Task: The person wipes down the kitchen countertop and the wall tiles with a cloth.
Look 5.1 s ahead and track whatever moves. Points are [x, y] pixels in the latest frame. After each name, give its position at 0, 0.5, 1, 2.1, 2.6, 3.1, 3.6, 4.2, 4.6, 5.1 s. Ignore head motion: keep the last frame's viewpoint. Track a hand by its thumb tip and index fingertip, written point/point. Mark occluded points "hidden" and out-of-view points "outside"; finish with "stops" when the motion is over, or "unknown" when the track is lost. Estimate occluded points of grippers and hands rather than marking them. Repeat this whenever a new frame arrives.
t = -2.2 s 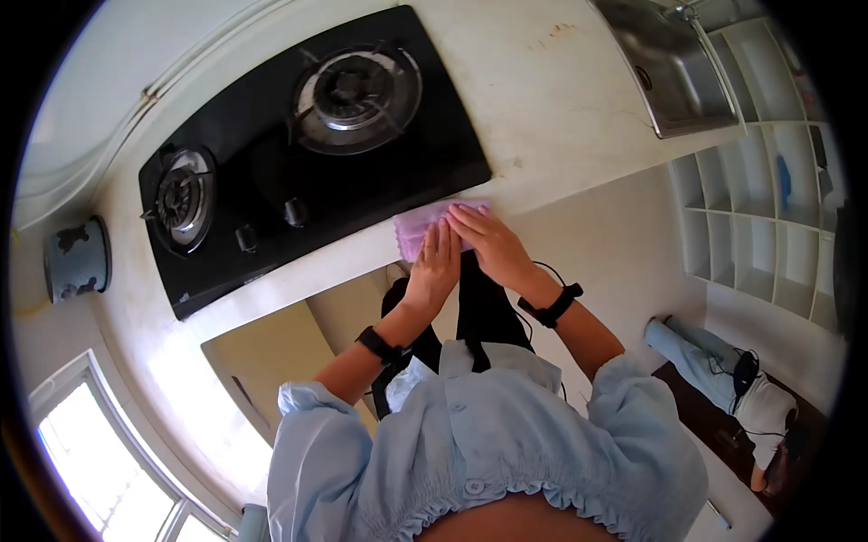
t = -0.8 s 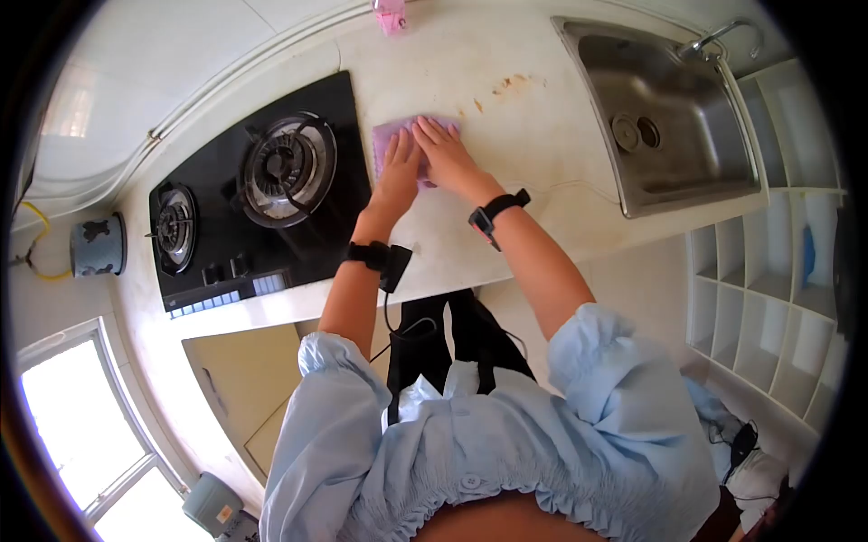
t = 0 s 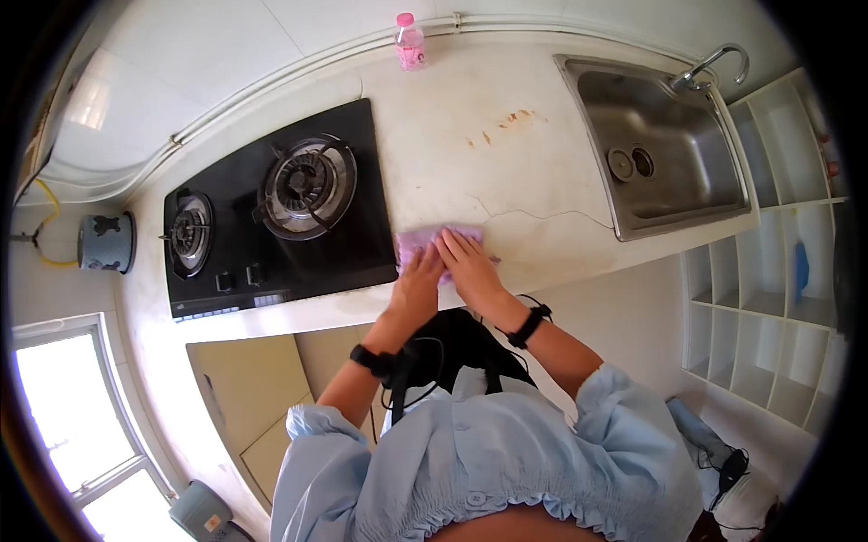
purple cloth: [439, 249] [418, 161] [424, 98] [551, 192] [577, 168] [508, 264] [416, 297] [286, 329] [309, 325] [212, 341]
left hand: [430, 282]/[445, 253] [416, 186]/[429, 163] [422, 119]/[435, 97] [550, 226]/[555, 197] [575, 201]/[581, 171] [511, 305]/[512, 277] [441, 333]/[429, 308] [294, 358]/[289, 336] [323, 356]/[317, 338] [229, 359]/[215, 347]
right hand: [455, 266]/[442, 238] [431, 169]/[419, 148] [434, 103]/[427, 88] [559, 209]/[557, 184] [583, 183]/[584, 164] [524, 285]/[514, 262] [444, 309]/[423, 298] [303, 333]/[287, 326] [338, 329]/[316, 325] [224, 342]/[213, 339]

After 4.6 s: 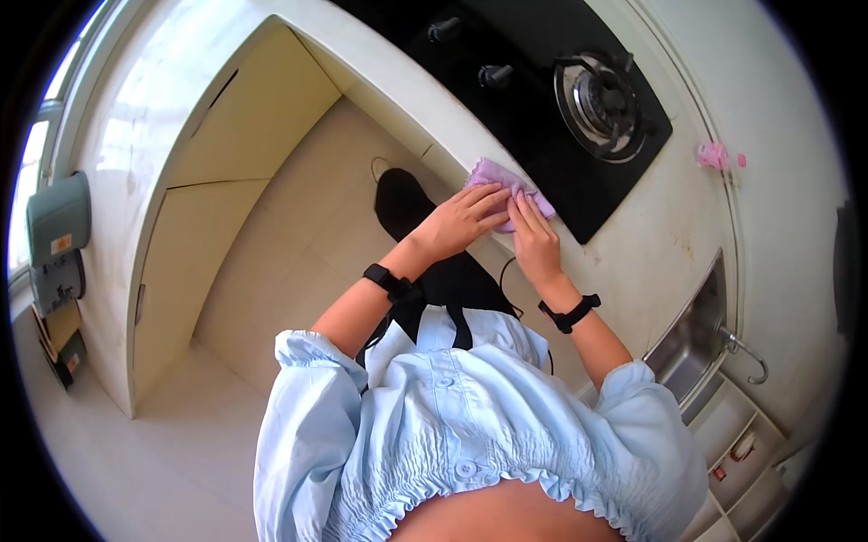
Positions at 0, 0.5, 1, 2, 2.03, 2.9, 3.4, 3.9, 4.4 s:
purple cloth: [507, 188] [349, 49] [312, 18] [144, 138] [144, 135] [161, 79] [167, 80] [176, 49] [207, 13]
left hand: [479, 225]/[508, 211] [339, 88]/[347, 58] [312, 44]/[319, 24] [148, 152]/[143, 138] [147, 146]/[142, 132] [166, 99]/[153, 81] [174, 110]/[160, 85] [191, 67]/[169, 49] [218, 23]/[199, 6]
right hand: [521, 223]/[513, 197] [366, 68]/[354, 49] [334, 33]/[323, 18] [152, 132]/[138, 135] [154, 125]/[140, 128] [164, 89]/[161, 75] [174, 93]/[166, 76] [178, 56]/[171, 41] [216, 19]/[210, 4]

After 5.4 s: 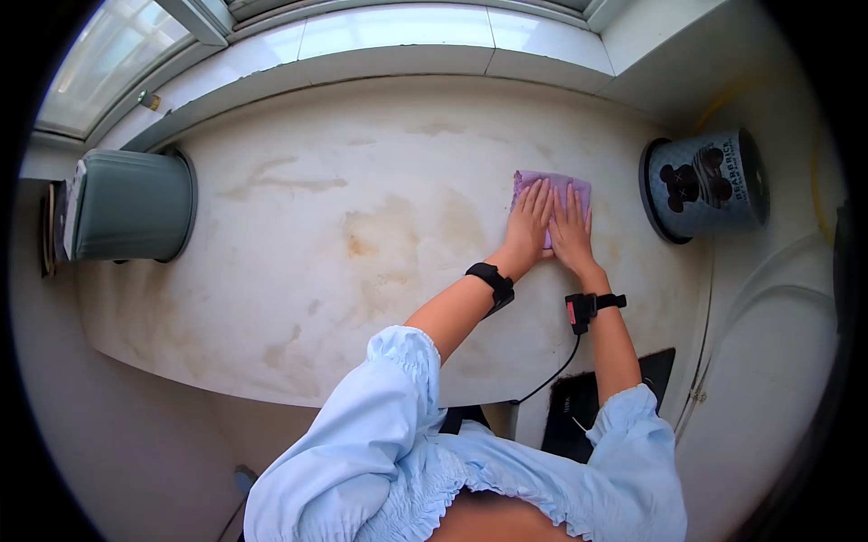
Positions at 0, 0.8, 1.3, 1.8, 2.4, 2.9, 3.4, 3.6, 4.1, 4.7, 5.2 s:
purple cloth: [551, 203] [257, 167] [429, 127] [485, 220] [258, 195] [210, 291] [261, 337] [297, 353] [197, 368] [181, 377] [306, 400]
left hand: [553, 247]/[547, 191] [275, 200]/[240, 168] [441, 166]/[425, 113] [478, 269]/[482, 208] [271, 231]/[246, 190] [236, 331]/[201, 294] [291, 388]/[255, 334] [329, 406]/[296, 352] [219, 403]/[193, 370] [197, 398]/[177, 377] [307, 417]/[308, 405]
right hand: [547, 223]/[553, 192] [250, 183]/[242, 162] [431, 139]/[435, 112] [482, 238]/[495, 207] [259, 210]/[254, 178] [218, 309]/[199, 285] [272, 354]/[254, 326] unknown

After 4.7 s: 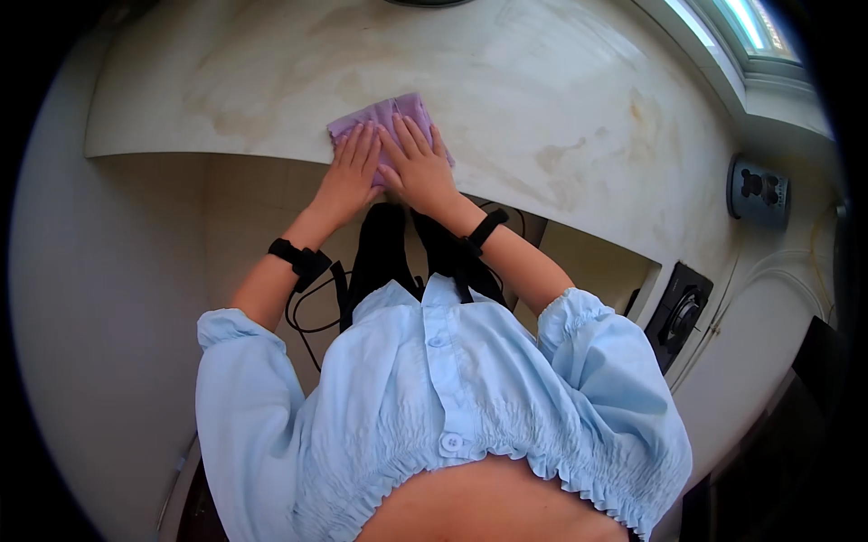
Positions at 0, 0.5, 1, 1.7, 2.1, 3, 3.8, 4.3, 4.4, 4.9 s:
purple cloth: [389, 137] [582, 204] [492, 168] [288, 133] [327, 131] [259, 97] [202, 106] [164, 118] [169, 116] [139, 129]
left hand: [379, 182]/[378, 136] [560, 227]/[584, 209] [455, 194]/[485, 168] [282, 170]/[283, 134] [313, 169]/[314, 131] [259, 133]/[253, 102] [209, 127]/[199, 109] [149, 133]/[147, 126] [149, 133]/[148, 126] [136, 141]/[135, 138]
right hand: [384, 168]/[387, 129] [567, 234]/[593, 202] [473, 195]/[494, 147] [289, 167]/[281, 116] [337, 168]/[326, 110] [258, 124]/[246, 88] [216, 133]/[192, 100] [166, 102]/[164, 91] [170, 95]/[171, 88] [134, 109]/[133, 107]

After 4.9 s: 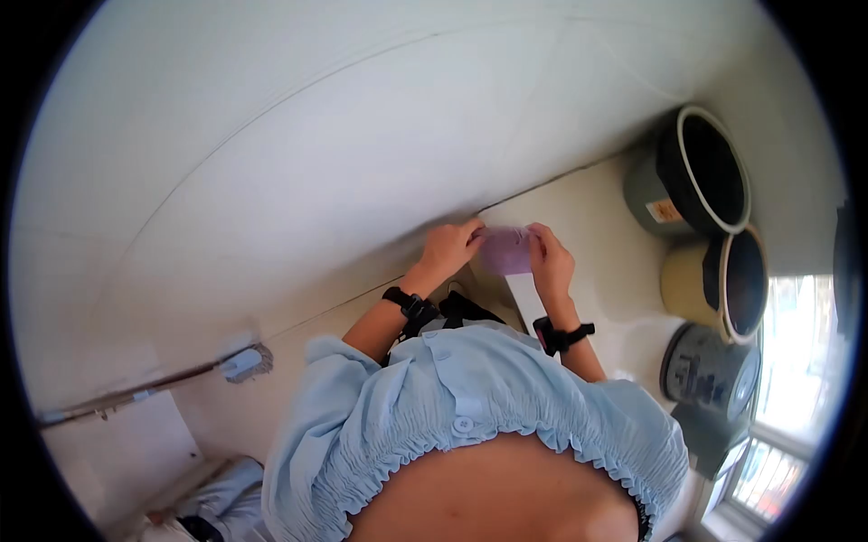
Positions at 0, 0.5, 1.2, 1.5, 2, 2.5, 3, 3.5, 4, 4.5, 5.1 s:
purple cloth: [506, 249] [351, 182] [355, 215] [356, 100] [477, 49] [524, 139] [487, 190] [427, 118] [308, 146] [286, 199] [233, 230]
left hand: [479, 238]/[477, 225] [338, 228]/[316, 210] [368, 245]/[329, 218] [390, 174]/[320, 119] [499, 130]/[454, 67] [522, 185]/[507, 149] [478, 222]/[476, 198] [440, 197]/[402, 142] [342, 229]/[271, 187] [335, 211]/[246, 212] [283, 283]/[198, 264]
right hand: [535, 236]/[533, 228] [374, 196]/[360, 179] [345, 231]/[336, 208] [342, 140]/[341, 90] [459, 85]/[472, 28] [500, 152]/[515, 127] [465, 202]/[486, 178] [391, 151]/[401, 109] [278, 196]/[282, 156] [280, 248]/[281, 218] [228, 264]/[221, 239]

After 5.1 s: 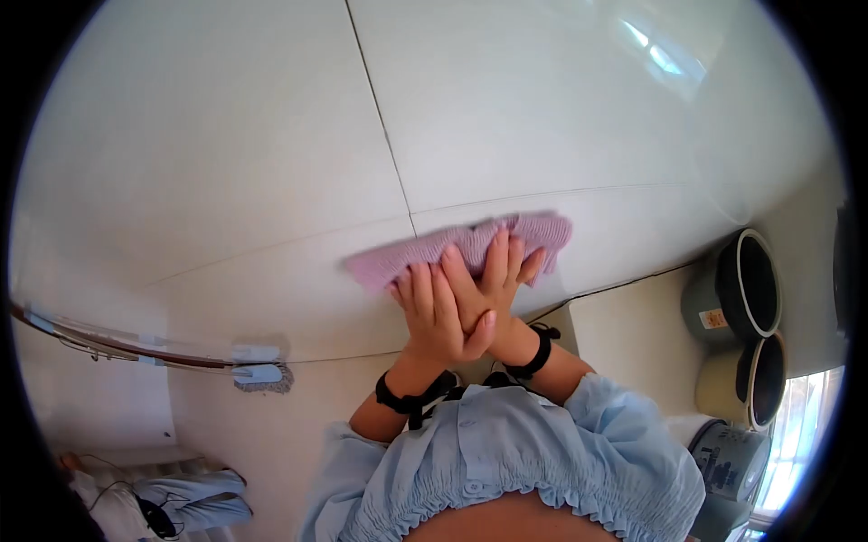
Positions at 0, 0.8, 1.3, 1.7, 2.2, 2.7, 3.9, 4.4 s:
purple cloth: [461, 252] [450, 229] [661, 199] [678, 204] [489, 223] [467, 283] [588, 275] [465, 267]
left hand: [490, 316]/[429, 270] [492, 308]/[394, 249] [666, 260]/[658, 209] [675, 261]/[674, 210] [513, 297]/[452, 242] [489, 325]/[455, 293] [585, 307]/[584, 279] [463, 303]/[435, 272]
right hand: [425, 281]/[439, 255] [400, 266]/[412, 232] [637, 216]/[680, 186] [656, 219]/[689, 191] [444, 255]/[466, 215] [447, 299]/[454, 280] [562, 283]/[606, 268] [480, 293]/[469, 272]

